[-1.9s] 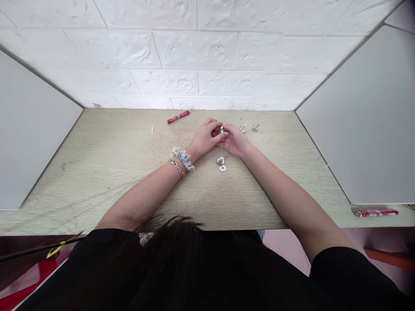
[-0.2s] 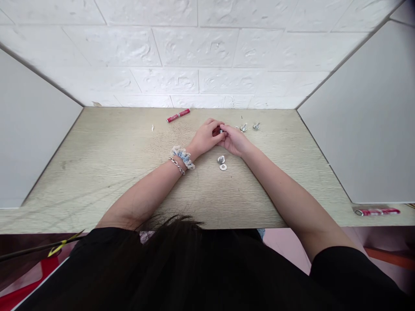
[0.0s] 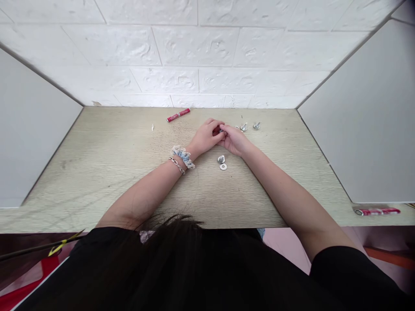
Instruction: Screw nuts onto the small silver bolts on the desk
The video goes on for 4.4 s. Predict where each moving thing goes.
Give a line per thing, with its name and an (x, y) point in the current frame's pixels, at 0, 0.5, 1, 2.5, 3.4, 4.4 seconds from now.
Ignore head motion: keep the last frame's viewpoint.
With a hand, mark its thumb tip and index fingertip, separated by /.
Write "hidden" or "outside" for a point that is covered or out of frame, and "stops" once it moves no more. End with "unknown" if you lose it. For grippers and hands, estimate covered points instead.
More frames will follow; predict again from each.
right hand: (219, 127)/(215, 127) (220, 128)/(215, 126) (222, 135)/(217, 126) (222, 125)/(215, 126) stops

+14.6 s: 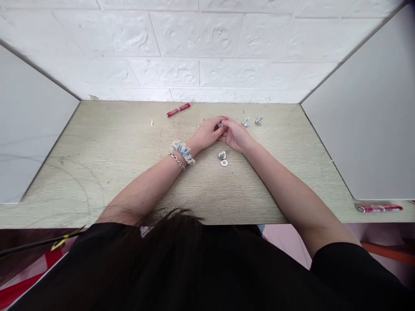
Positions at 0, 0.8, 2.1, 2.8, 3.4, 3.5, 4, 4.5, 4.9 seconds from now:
left hand: (224, 127)/(231, 122) (220, 125)/(226, 120) (216, 127)/(219, 119) (217, 128)/(218, 129) stops
right hand: (221, 123)/(217, 119) (219, 123)/(217, 118) (215, 126)/(215, 122) (213, 124)/(218, 131) (214, 122)/(217, 132) (214, 124)/(216, 131) (214, 128)/(216, 128) stops

